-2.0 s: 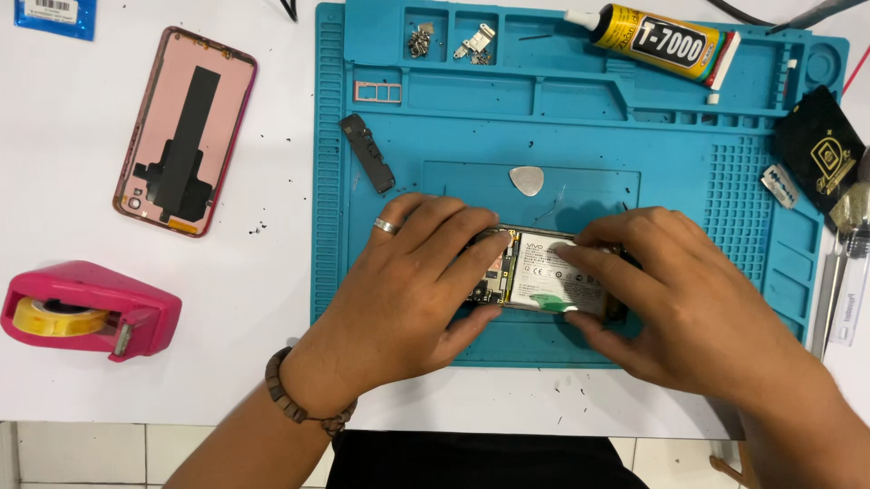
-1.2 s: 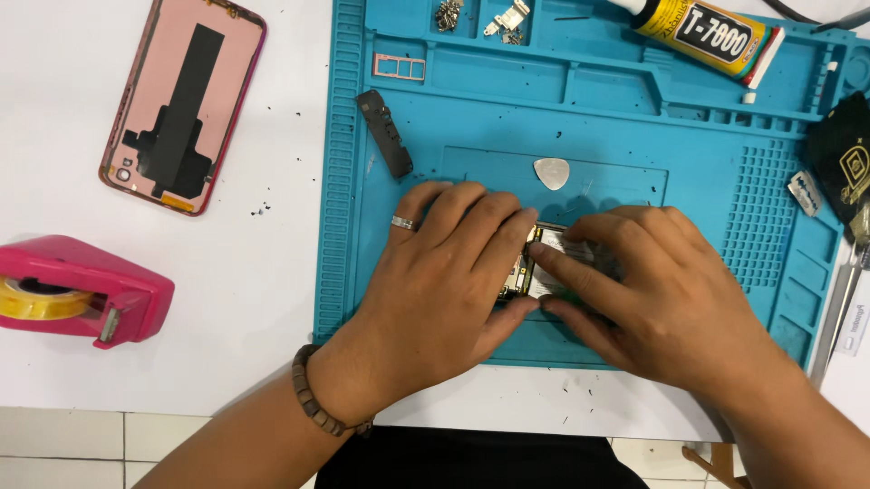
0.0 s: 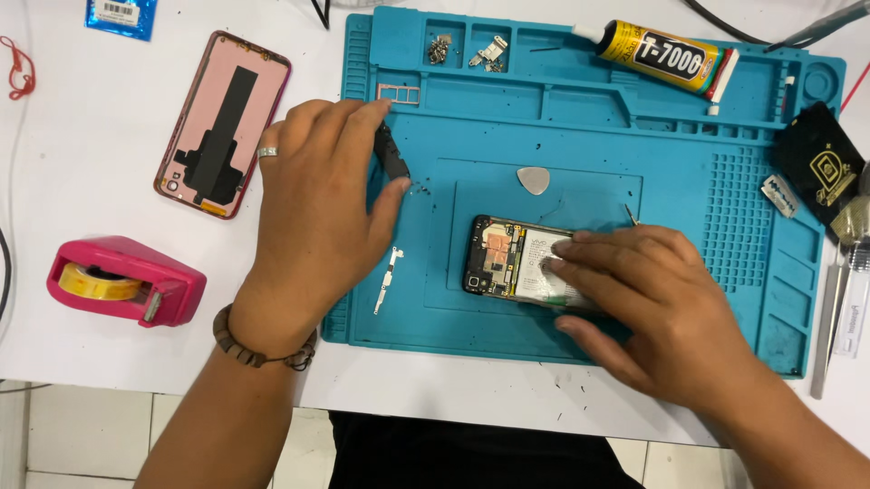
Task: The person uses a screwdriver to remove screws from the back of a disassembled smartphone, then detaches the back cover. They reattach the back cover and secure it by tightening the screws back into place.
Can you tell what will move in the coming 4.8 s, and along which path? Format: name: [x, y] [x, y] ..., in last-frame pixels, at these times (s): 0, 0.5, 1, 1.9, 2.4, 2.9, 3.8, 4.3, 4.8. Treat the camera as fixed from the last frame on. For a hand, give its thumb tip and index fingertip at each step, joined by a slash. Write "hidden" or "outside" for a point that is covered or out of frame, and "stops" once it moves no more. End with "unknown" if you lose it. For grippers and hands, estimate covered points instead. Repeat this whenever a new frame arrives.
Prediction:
black plastic speaker module: [390, 152] [396, 146] [644, 251] [679, 294] [632, 283] stops
left hand: [403, 178]/[387, 105] [402, 169]/[408, 87] [655, 241]/[680, 205] [578, 315]/[612, 248] [571, 318]/[611, 250] [586, 319]/[608, 271] [585, 301]/[608, 302] [593, 295]/[604, 297] [590, 291]/[616, 291]
right hand: [561, 320]/[553, 267] [733, 225]/[732, 190] [626, 266]/[637, 212] [711, 298]/[721, 295] [644, 287]/[645, 259] [641, 287]/[639, 258] [629, 283]/[630, 248] [632, 287]/[627, 259] [639, 290]/[628, 245]

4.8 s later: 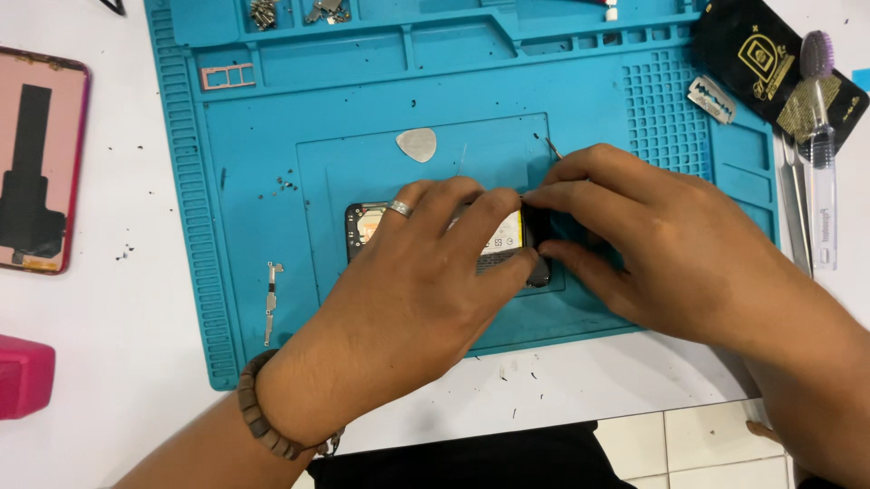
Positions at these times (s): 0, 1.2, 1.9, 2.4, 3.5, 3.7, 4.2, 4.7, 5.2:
black plastic speaker module: [537, 242] [540, 250] [540, 245] [537, 240] [511, 272] stops
thin silver metal bracket: [270, 302] [270, 302] [270, 302] [270, 302] [271, 300] [274, 300] [270, 302] [369, 331] [401, 272]
left hand: [491, 260]/[520, 255] [477, 255]/[507, 266] [475, 257]/[527, 252] [468, 258]/[521, 253] [265, 331]/[263, 343] [267, 328]/[262, 344] [253, 330]/[252, 342] [351, 360]/[364, 352] [355, 359]/[354, 335]
right hand: [557, 246]/[530, 195] [542, 225]/[541, 195] [550, 232]/[547, 199] [542, 270]/[538, 206] [542, 216]/[538, 174] [521, 223]/[517, 185] [483, 272]/[474, 234] [398, 300]/[393, 276] [418, 235]/[413, 231]

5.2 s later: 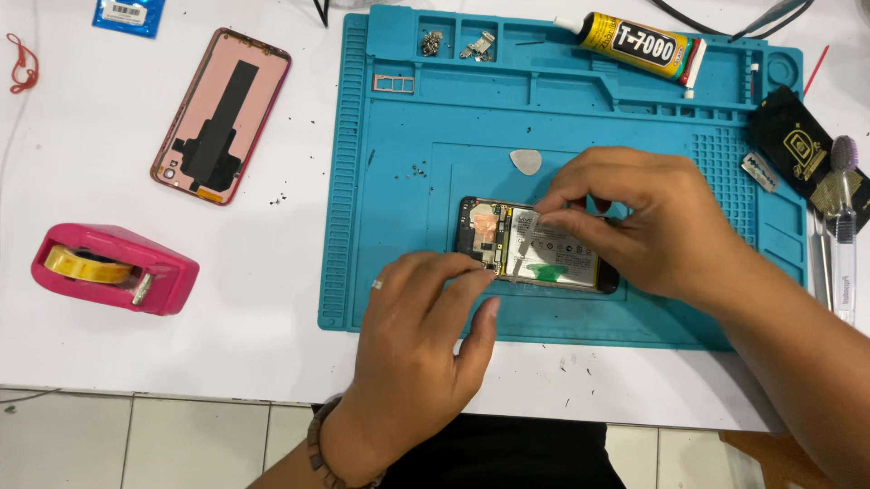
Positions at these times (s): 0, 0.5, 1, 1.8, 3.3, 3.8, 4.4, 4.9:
thin silver metal bracket: [525, 246] [500, 236] stops
silver precision screwdriver: [648, 186] [648, 186] [648, 186] [648, 186] [648, 186] [648, 186] [738, 142] [772, 130]
left hand: [492, 298]/[492, 282] [494, 307]/[498, 273] [494, 304]/[492, 270] [497, 297]/[494, 266] [501, 297]/[494, 267] [453, 278]/[453, 244] [390, 171]/[395, 175] [527, 178]/[517, 154]
right hand: [543, 220]/[541, 216] [509, 210]/[505, 206] [505, 211]/[501, 205] [504, 205]/[501, 207] [527, 231]/[502, 214] [657, 253]/[700, 223] [733, 153]/[739, 125] [797, 130]/[818, 119]

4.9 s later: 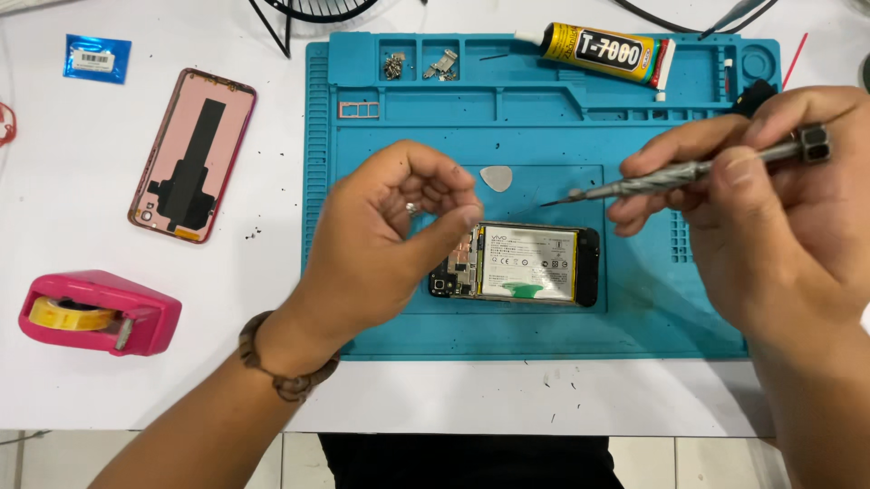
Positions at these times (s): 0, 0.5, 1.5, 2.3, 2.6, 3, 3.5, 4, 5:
silver precision screwdriver: [687, 173] [616, 199] [521, 199] [494, 213] [489, 208] [494, 209] [489, 210] [501, 211] [537, 210]
tiny screw: [478, 208] [478, 219] [466, 221] [466, 218] hidden hidden hidden hidden hidden
tiny screw: hidden hidden hidden hidden hidden hidden hidden [450, 222] [416, 187]
left hand: [476, 211]/[465, 188] [459, 221]/[456, 181] [472, 255]/[483, 176] [470, 255]/[466, 168] [377, 200]/[378, 166] [370, 203]/[370, 207] [389, 197]/[384, 207] [446, 224]/[443, 231] [405, 184]/[420, 195]
right hand: [734, 154]/[756, 141] [592, 214]/[680, 162] [506, 224]/[515, 182] [497, 220]/[495, 199] [471, 226]/[484, 189] [490, 200]/[493, 186] [464, 236]/[480, 190] [468, 210]/[491, 183] [530, 238]/[601, 251]

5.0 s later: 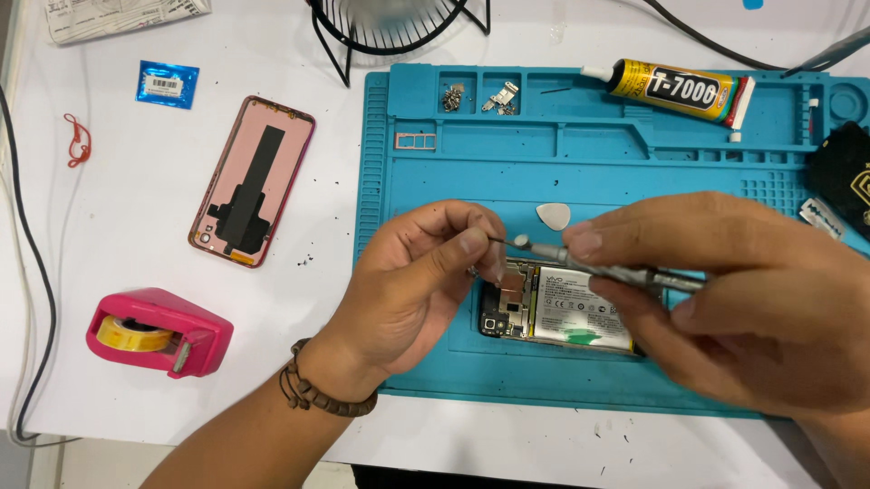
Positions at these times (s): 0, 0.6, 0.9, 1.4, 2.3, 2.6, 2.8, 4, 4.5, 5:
silver precision screwdriver: [625, 273] [623, 273] [664, 240] [553, 295] [536, 304] hidden hidden hidden [689, 236] [670, 239]
tiny screw: [489, 236] [489, 233] [522, 260] [524, 304] [521, 305] hidden hidden hidden hidden hidden
tiny screw: hidden hidden hidden hidden hidden hidden hidden hidden [489, 244] [501, 260]
left hand: [479, 234]/[492, 243] [477, 234]/[484, 235] [513, 262]/[514, 263] [520, 329]/[520, 273] [520, 326]/[520, 276] [452, 259]/[466, 220] [412, 230]/[415, 217] [432, 240]/[420, 247] [479, 248]/[468, 207] [488, 264]/[465, 218]
right hand: [615, 300]/[703, 328] [605, 309]/[692, 323] [616, 262]/[706, 245] [559, 296]/[595, 292] [541, 302]/[561, 301] [535, 328]/[553, 308] [511, 331]/[555, 299] [510, 354]/[526, 298] [647, 248]/[746, 219] [633, 256]/[733, 224]

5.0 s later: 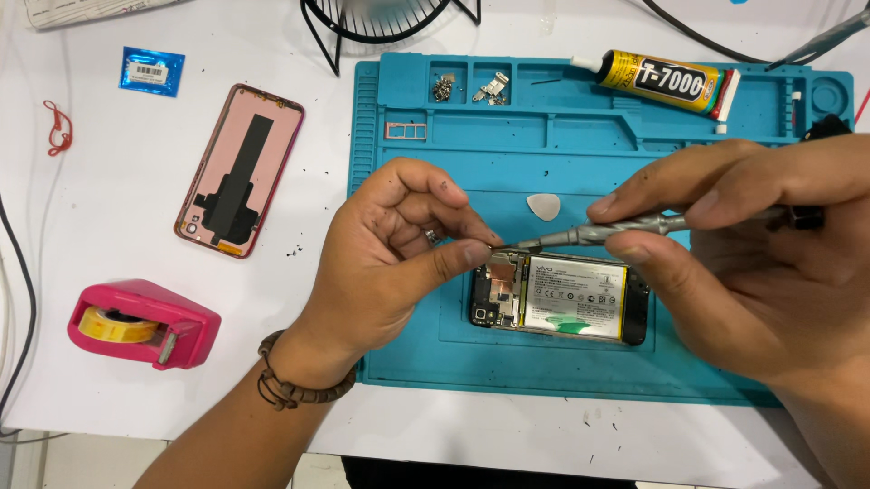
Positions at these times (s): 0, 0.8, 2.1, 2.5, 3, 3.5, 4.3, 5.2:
silver precision screwdriver: [659, 224] [642, 236] [540, 314] [530, 325] [527, 332] [526, 333] [524, 334] hidden
tiny screw: [493, 247] [493, 236] [499, 326] [502, 327] [501, 329] [499, 328] [498, 330] hidden
left hand: [480, 251]/[458, 205] [478, 241]/[448, 202] [478, 241]/[475, 219] [473, 231]/[473, 219] [470, 229]/[470, 224] [468, 228]/[468, 226] [409, 207]/[421, 198] [428, 208]/[421, 215]
right hand: [623, 241]/[721, 208] [605, 255]/[699, 261] [545, 321]/[561, 317] [541, 328]/[552, 321] [532, 341]/[544, 333] [545, 350]/[540, 343] [503, 356]/[561, 343] [493, 375]/[525, 340]

